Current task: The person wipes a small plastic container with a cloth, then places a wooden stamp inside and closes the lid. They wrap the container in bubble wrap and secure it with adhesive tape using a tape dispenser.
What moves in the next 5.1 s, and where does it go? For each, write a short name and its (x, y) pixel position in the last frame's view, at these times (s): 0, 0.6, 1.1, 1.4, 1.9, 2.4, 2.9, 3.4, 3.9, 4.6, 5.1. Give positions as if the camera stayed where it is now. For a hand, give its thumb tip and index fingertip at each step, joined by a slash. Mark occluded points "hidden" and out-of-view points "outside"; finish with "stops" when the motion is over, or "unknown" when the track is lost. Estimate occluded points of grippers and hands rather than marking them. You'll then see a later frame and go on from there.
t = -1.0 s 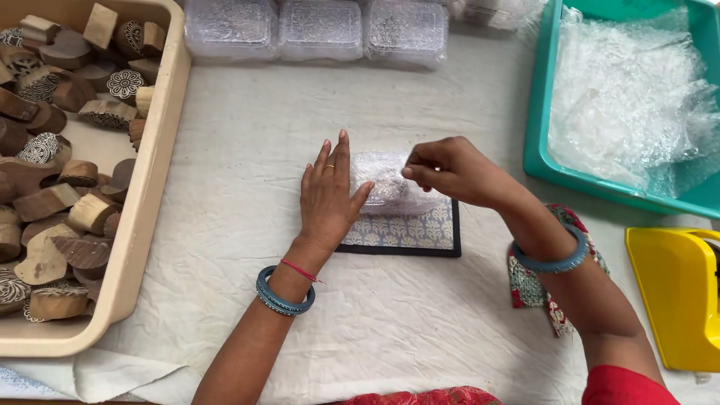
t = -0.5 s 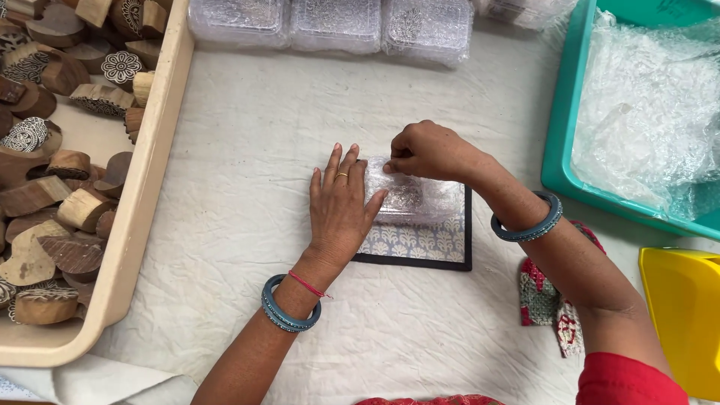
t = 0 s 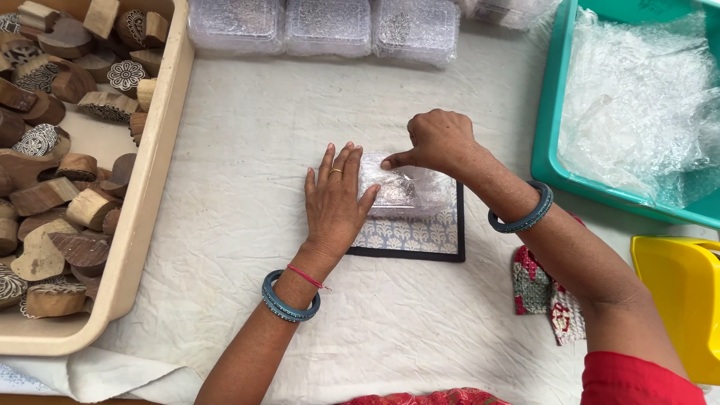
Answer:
left hand: (379, 188)/(358, 151) (379, 188)/(368, 175) (368, 192)/(372, 178) (371, 196)/(373, 178) (369, 197)/(370, 177) (383, 199)/(380, 171) (385, 203)/(378, 171) (389, 202)/(379, 172) (387, 203)/(372, 170) (425, 231)/(435, 189) (425, 236)/(429, 195)
right hand: (387, 173)/(422, 151) outside outside outside outside (579, 257)/(579, 253) (382, 184)/(395, 184) (393, 191)/(417, 173) (462, 189)/(463, 175) (445, 221)/(433, 195) (672, 266)/(677, 253)

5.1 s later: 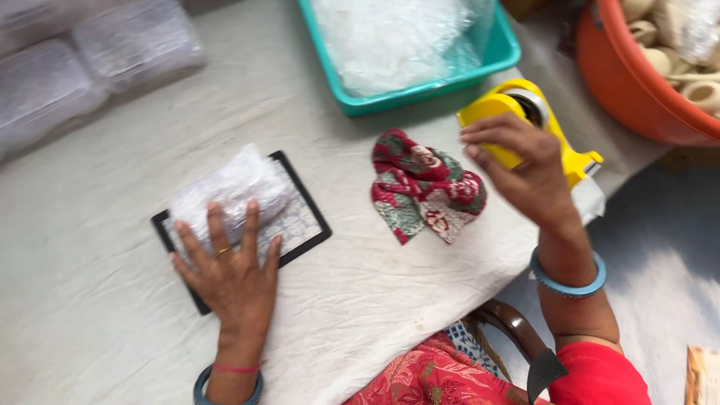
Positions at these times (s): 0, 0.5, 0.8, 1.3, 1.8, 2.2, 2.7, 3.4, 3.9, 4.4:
bubble-wrapped plastic container: (232, 197) (233, 196) (234, 195) (229, 200) (226, 200) (226, 198) (230, 196) (208, 185) (231, 221) (238, 219)
left hand: (283, 240)/(257, 202) (280, 244)/(256, 203) (279, 246)/(255, 204) (277, 245)/(254, 206) (276, 239)/(250, 202) (278, 240)/(250, 202) (275, 242)/(253, 204) (118, 233)/(130, 203) (189, 237)/(154, 214) (202, 233)/(168, 206)
right hand: (466, 152)/(463, 140) (586, 157)/(583, 155) (615, 158)/(615, 161) (621, 186)/(622, 192) (290, 193)/(290, 186) (247, 196)/(258, 190) (257, 197)/(282, 160) (272, 190)/(255, 143) (296, 228)/(253, 167) (289, 243)/(245, 163)

